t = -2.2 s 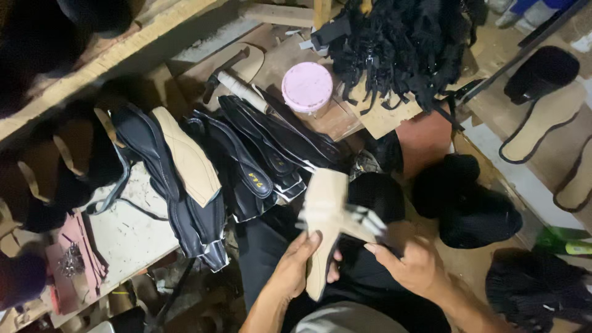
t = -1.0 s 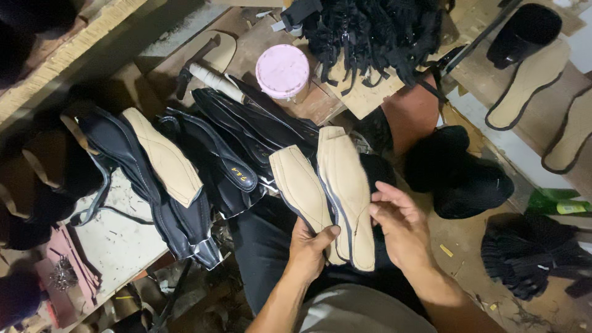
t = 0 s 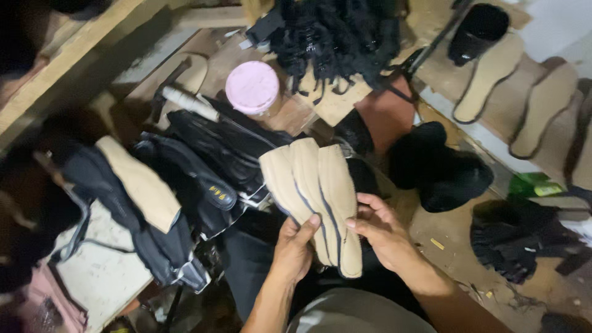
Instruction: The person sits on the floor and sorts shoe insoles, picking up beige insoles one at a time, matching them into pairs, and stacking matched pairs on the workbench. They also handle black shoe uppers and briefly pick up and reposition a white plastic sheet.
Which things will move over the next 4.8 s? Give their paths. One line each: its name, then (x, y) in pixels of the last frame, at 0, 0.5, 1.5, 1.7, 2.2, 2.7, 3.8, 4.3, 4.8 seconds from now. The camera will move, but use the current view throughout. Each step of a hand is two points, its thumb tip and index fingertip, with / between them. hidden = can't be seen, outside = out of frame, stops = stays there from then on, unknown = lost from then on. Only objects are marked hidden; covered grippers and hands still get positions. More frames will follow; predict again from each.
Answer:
beige insole with black edge: (287, 192) (345, 219) (376, 199) (378, 184) (357, 207) (362, 225) (500, 122) (500, 87) (466, 81)
beige insole with black edge: (312, 194) (522, 132) (566, 113) (566, 113) (566, 113) (566, 113) (566, 113) (566, 113) hidden
beige insole with black edge: (340, 205) (582, 155) (507, 140) (470, 138) outside outside outside hidden hidden
left hand: (316, 218)/(320, 204) (321, 229)/(324, 218) (334, 219)/(344, 209) (348, 223)/(355, 199) (327, 232)/(322, 206) (331, 242)/(328, 218) (327, 243)/(335, 219) (298, 254)/(306, 234) (296, 241)/(301, 221)
right hand: (351, 224)/(351, 200) (543, 187)/(559, 172) (495, 163)/(503, 145) (471, 167)/(472, 143) outside (585, 168)/outside (468, 164)/(478, 146) (487, 111)/(499, 98) (389, 139)/(393, 128)

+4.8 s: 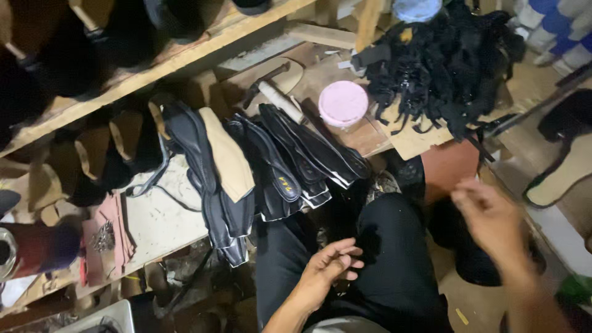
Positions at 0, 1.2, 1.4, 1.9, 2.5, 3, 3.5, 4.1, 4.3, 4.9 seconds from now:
pair of beige insoles: hidden (361, 235) (373, 205) (358, 205) (350, 209) (375, 201) (360, 209) (341, 217) (343, 220) (364, 213)
beige insole with black edge: hidden (372, 257) (381, 257) (307, 205) (312, 207) (324, 223) (318, 227) (321, 227) (319, 220) (353, 232)
left hand: (346, 257)/(353, 242) (344, 259)/(351, 231) (348, 271)/(343, 249) (337, 232)/(341, 213) (320, 218)/(345, 217) (308, 217)/(347, 216) (314, 232)/(339, 218) (320, 225)/(347, 218) (320, 226)/(347, 219) (352, 240)/(362, 251)
right hand: (460, 196)/(465, 187) (405, 276)/(403, 252) (439, 263)/(436, 234) (381, 263)/(382, 239) (377, 262)/(378, 237) (394, 252)/(402, 227) (375, 257)/(380, 235) (367, 270)/(370, 248) (357, 272)/(359, 248) (367, 266)/(379, 232)

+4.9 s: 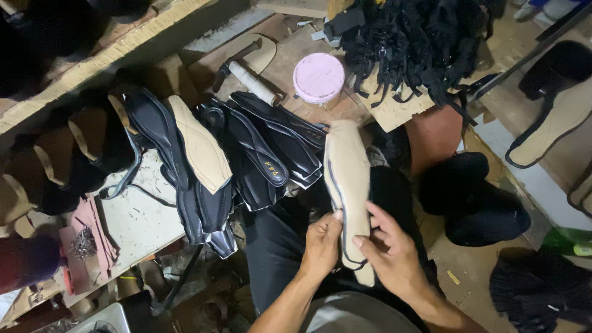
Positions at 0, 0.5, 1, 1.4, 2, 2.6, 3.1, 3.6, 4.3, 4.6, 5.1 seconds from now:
pair of beige insoles: (349, 188) (367, 178) (359, 178) (347, 180) (329, 192) (559, 137) (552, 138) stops
beige insole with black edge: (340, 208) (349, 194) (342, 191) (329, 183) (324, 192) (348, 225) (353, 209) (401, 178) outside outside outside
left hand: (340, 216)/(351, 226) (350, 234)/(357, 226) (345, 230)/(351, 224) (344, 220)/(352, 211) (318, 223)/(334, 209) (332, 240)/(341, 227) (346, 239)/(349, 225) (336, 237)/(341, 224) (334, 244)/(341, 232) (317, 245)/(322, 233) (326, 242)/(331, 231)
right hand: (357, 242)/(367, 206) (370, 227)/(380, 197) (367, 227)/(375, 197) (362, 233)/(368, 202) (365, 245)/(368, 221) (570, 172)/(583, 162) (489, 188)/(491, 178) (421, 226)/(427, 217) outside outside (585, 194)/outside

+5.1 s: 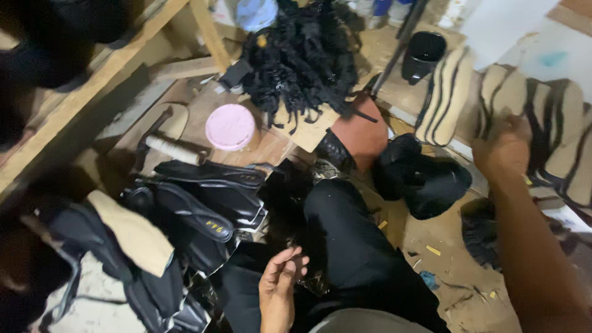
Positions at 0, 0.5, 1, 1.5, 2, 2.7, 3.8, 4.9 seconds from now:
stack of beige and black insoles: (215, 188) (215, 188) (207, 173) (245, 170) (287, 250) (248, 261) (271, 218) (260, 254)
left hand: (290, 263)/(292, 250) (280, 249)/(282, 236) (262, 266)/(265, 253) (257, 265)/(258, 253) (274, 288)/(262, 260) (239, 272)/(241, 250) (247, 248)/(247, 228) (254, 259)/(233, 233)
right hand: (474, 139)/(498, 116) (318, 179)/(317, 161) (247, 205)/(213, 185) (287, 190)/(272, 169) (338, 257)/(316, 241) (339, 233)/(329, 207) (303, 238)/(303, 214) (301, 292)/(279, 237)

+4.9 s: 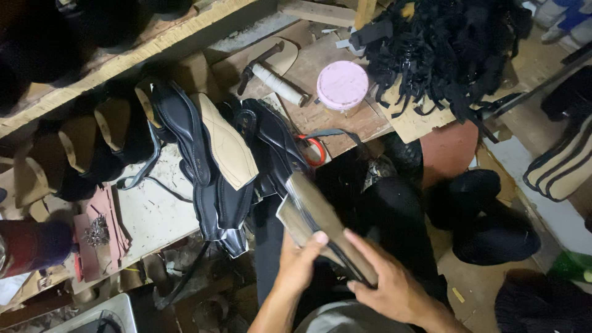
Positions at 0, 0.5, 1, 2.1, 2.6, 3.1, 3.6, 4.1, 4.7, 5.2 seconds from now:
stack of beige and black insoles: (324, 231) (326, 260) (327, 259) (323, 254) (320, 251) (318, 243) (320, 244) (319, 243) (318, 237) (317, 226)
left hand: (325, 235)/(306, 200) (307, 240)/(284, 206) (304, 234)/(287, 208) (301, 230)/(285, 204) (298, 226)/(283, 203) (297, 220)/(282, 196) (299, 222)/(283, 196) (300, 221)/(283, 197) (300, 214)/(283, 192) (298, 205)/(281, 182)
right hand: (351, 285)/(350, 225) (357, 316)/(344, 253) (351, 315)/(342, 252) (346, 303)/(338, 248) (342, 298)/(333, 246) (341, 290)/(335, 240) (344, 292)/(335, 240) (343, 290)/(334, 240) (342, 281)/(333, 235) (340, 269)/(335, 225)

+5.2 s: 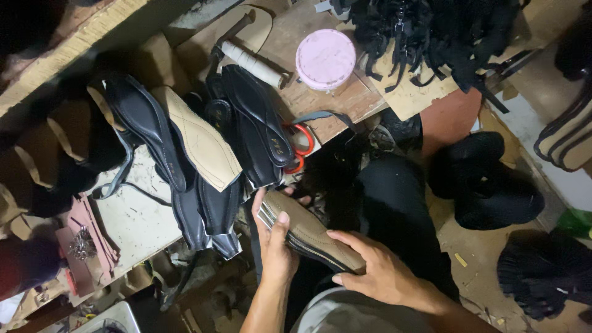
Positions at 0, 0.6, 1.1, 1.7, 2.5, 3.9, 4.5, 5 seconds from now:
stack of beige and black insoles: (309, 235) (302, 245) (310, 254) (313, 255) (310, 242) (315, 254) stops
left hand: (284, 215)/(265, 187) (271, 217)/(253, 189) (279, 228)/(263, 196) (285, 229)/(269, 198) (283, 216)/(270, 189) (281, 223)/(272, 195) (288, 225)/(273, 197) (291, 224)/(274, 197)
right hand: (338, 280)/(330, 229) (332, 267)/(324, 236) (338, 275)/(330, 245) (341, 277)/(330, 247) (336, 263)/(328, 237) (344, 279)/(336, 241) (339, 287)/(334, 242) (336, 293)/(332, 237)

